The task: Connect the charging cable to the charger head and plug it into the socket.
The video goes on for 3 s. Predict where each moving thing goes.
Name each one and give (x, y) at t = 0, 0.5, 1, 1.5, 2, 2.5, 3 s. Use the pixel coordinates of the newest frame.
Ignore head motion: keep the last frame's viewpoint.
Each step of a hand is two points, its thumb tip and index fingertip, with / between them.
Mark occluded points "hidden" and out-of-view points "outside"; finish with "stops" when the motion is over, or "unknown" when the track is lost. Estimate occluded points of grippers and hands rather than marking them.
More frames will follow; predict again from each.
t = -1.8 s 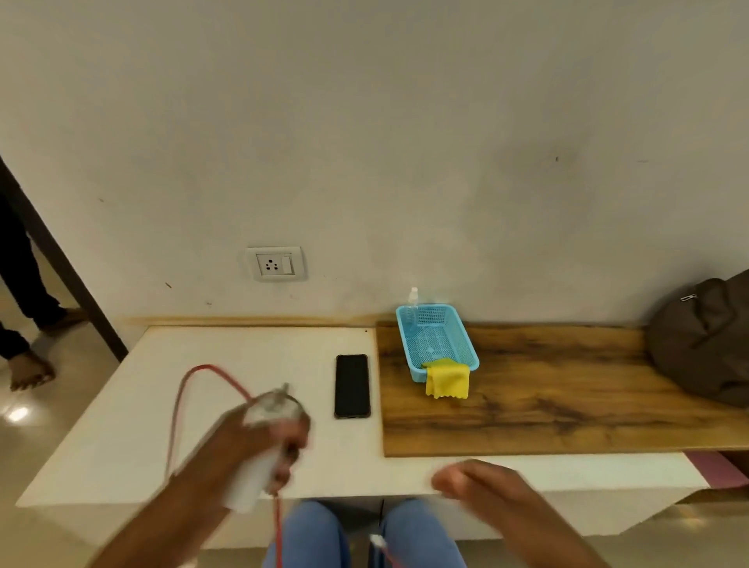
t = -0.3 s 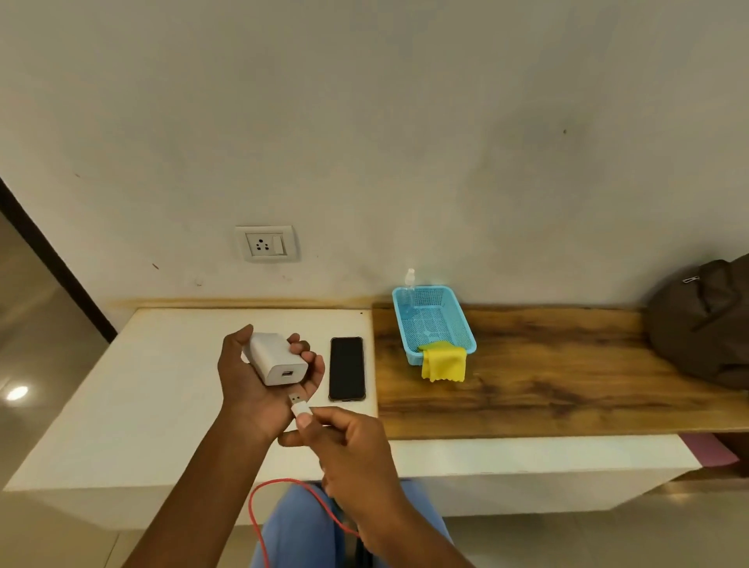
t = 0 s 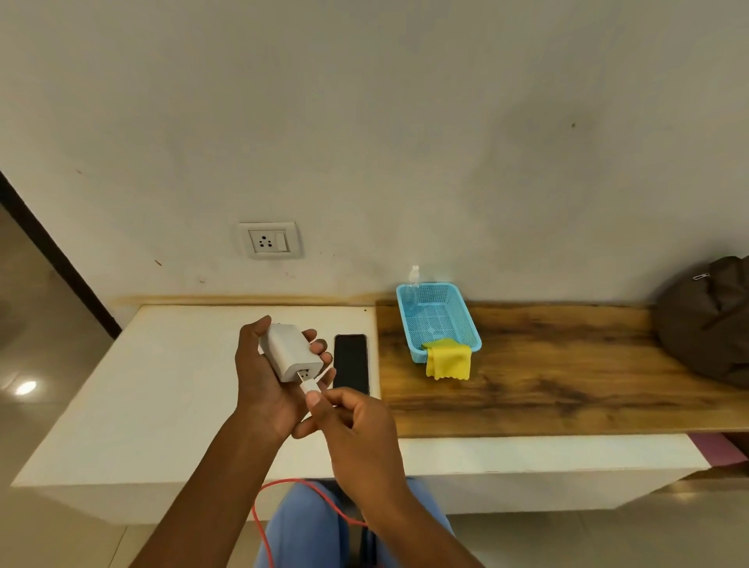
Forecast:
white charger head: (291, 353) (294, 355) (301, 344) (315, 349) (335, 347) (296, 255) (272, 256)
red charging cable: (293, 480) (299, 476) (319, 487) (320, 494) (332, 519) (282, 388) (265, 350)
left hand: (274, 317)/(315, 335) (278, 321)/(306, 338) (277, 305)/(316, 314) (287, 320)/(321, 324) (311, 320)/(348, 328) (291, 274)/(307, 283) (269, 262)/(275, 272)
right hand: (311, 384)/(303, 399) (310, 385)/(307, 394) (333, 375)/(304, 410) (339, 370)/(318, 396) (353, 341)/(326, 369) (302, 264)/(291, 280) (271, 264)/(271, 276)

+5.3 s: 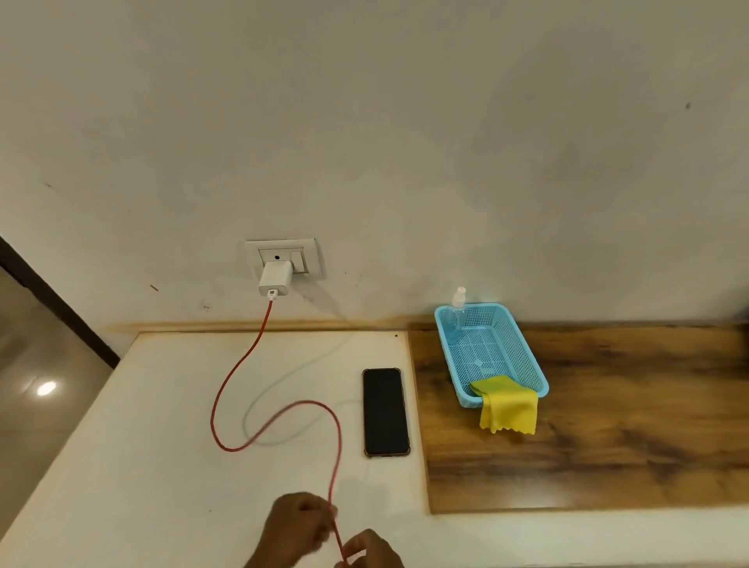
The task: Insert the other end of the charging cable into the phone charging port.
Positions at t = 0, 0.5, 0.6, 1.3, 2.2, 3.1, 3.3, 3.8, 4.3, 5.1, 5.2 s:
red charging cable: (293, 405) (194, 436) (174, 440) (175, 510) (169, 499) (172, 497) (170, 497) (172, 485) (260, 521) (260, 520) (190, 462)
left hand: (338, 517)/(336, 524) (199, 435)/(204, 435) (196, 435)/(199, 436) (326, 521)/(307, 554) (374, 439)/(369, 406) (375, 441)/(369, 409) (374, 442)/(369, 409) (376, 419)/(358, 377) (328, 326)/(309, 305) (341, 333)/(325, 299) (355, 366)/(340, 321)
right hand: (313, 534)/(311, 534) (418, 501)/(413, 510) (433, 486)/(432, 495) (433, 437)/(440, 439) (393, 471)/(400, 467) (386, 469)/(392, 470) (391, 470)/(397, 472) (394, 464)/(395, 465) (390, 458)/(392, 462) stops

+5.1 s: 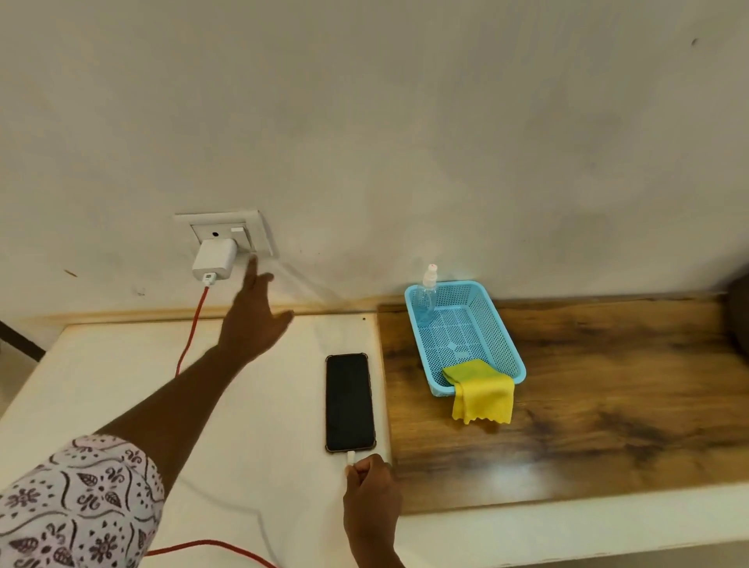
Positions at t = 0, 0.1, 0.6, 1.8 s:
red charging cable: (199, 542) (107, 484) (81, 517) (81, 523)
left hand: (295, 321)/(276, 283) (311, 358)/(292, 308) (337, 478)/(309, 427) (351, 465)/(324, 418)
right hand: (352, 459)/(357, 459) (351, 457)/(358, 458) (354, 461)/(357, 460) (340, 467)/(370, 426)

